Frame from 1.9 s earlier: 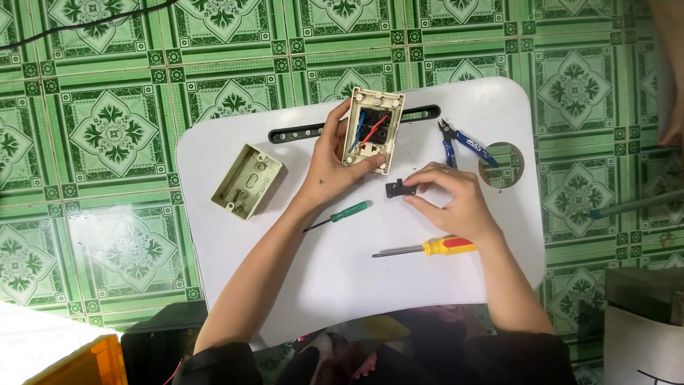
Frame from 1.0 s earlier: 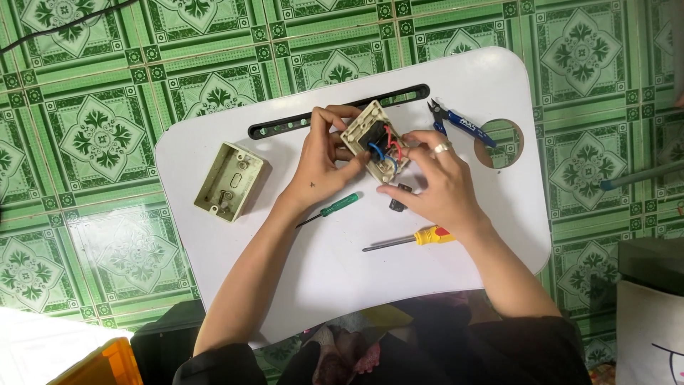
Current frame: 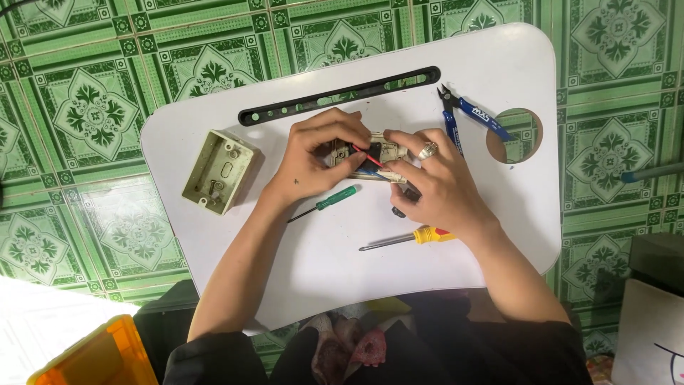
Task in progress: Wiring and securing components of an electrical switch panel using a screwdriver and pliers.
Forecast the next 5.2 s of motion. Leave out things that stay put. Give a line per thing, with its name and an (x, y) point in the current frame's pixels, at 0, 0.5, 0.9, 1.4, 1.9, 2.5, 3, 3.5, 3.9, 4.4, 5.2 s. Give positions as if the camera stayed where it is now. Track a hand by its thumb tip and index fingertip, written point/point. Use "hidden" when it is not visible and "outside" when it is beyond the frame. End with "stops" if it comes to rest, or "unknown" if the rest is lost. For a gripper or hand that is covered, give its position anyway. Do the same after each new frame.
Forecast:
cream switch panel with red and blue wires: (370, 156) (368, 155) (367, 156) (369, 157) (370, 157) (370, 162) (368, 173) (372, 176) (378, 169) (375, 167) (375, 173)
small green-handled screwdriver: (324, 204) (324, 204) (324, 204) (324, 204) (324, 204) (324, 204) (345, 244) (438, 162) (433, 153) (414, 150) (403, 148)
left hand: (367, 155)/(369, 149) (368, 147)/(368, 147) (366, 146)/(366, 148) (366, 146)/(370, 147) (370, 148)/(374, 133) (366, 154)/(370, 138) (367, 165)/(369, 124) (367, 168)/(380, 131) (372, 160)/(384, 134) (370, 156)/(383, 144) (376, 164)/(380, 158)
right hand: (394, 181)/(388, 171) (392, 181)/(384, 170) (390, 181)/(382, 171) (399, 181)/(394, 167) (411, 199)/(410, 201) (397, 211)/(396, 217) (359, 245)/(347, 250) (440, 176)/(423, 162) (438, 157)/(421, 155) (412, 154)/(407, 153) (402, 154)/(405, 154)

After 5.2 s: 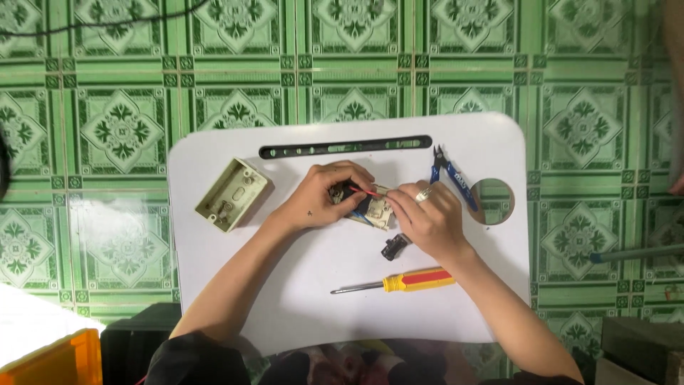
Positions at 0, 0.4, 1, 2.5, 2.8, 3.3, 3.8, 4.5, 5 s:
right hand: (388, 193)/(390, 193) (392, 193)/(390, 195) (386, 193)/(389, 194) (385, 193)/(389, 195) (385, 193)/(390, 194) (386, 192)/(390, 193) (386, 194)/(390, 199) (398, 202)/(389, 200) (399, 200)/(388, 199)

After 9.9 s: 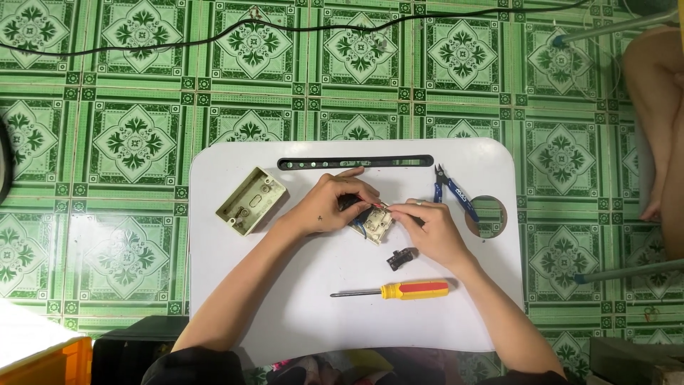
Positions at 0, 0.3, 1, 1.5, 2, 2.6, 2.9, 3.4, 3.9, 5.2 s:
cream switch panel with red and blue wires: (364, 218) (365, 219) (366, 214) (374, 211) (374, 206) (373, 206) (372, 209) (368, 207) (371, 207) (374, 199)
small green-handled screwdriver: (404, 214) (406, 215) (421, 209) (410, 222) hidden hidden hidden hidden hidden hidden
left hand: (370, 204)/(373, 207) (369, 204)/(372, 207) (375, 209)/(373, 195) (373, 225)/(369, 216) (375, 215)/(371, 214) (372, 209)/(372, 215) (371, 213)/(375, 219) (358, 222)/(367, 216) (356, 222)/(361, 220) (366, 215)/(359, 187)
right hand: (396, 214)/(387, 212) (396, 214)/(385, 210) (413, 206)/(414, 201) (394, 218)/(399, 211) (379, 226)/(388, 216) (373, 230)/(384, 221) (371, 232)/(383, 223) (379, 230)/(387, 224) (377, 230)/(387, 225) (386, 222)/(396, 218)

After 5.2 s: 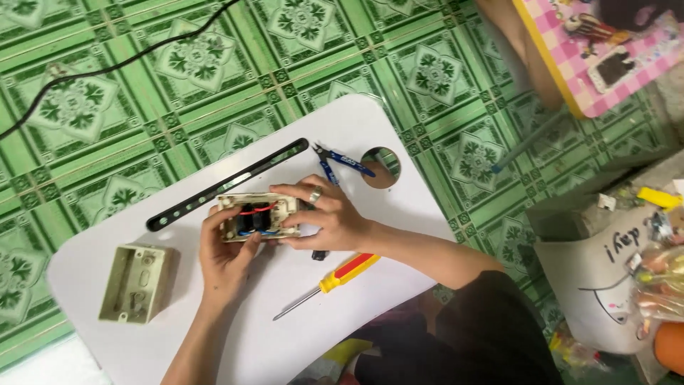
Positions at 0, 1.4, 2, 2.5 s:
cream switch panel with red and blue wires: (258, 217) (226, 218) (228, 215) (222, 214)
small green-handled screwdriver: hidden (290, 214) (267, 231) (266, 240)
left hand: (262, 234)/(239, 212) (205, 234)/(209, 223) (222, 231)/(222, 226) (219, 229)/(218, 224)
right hand: (280, 235)/(286, 226) (292, 221)/(298, 208) (274, 235)/(262, 229) (268, 242)/(262, 239)

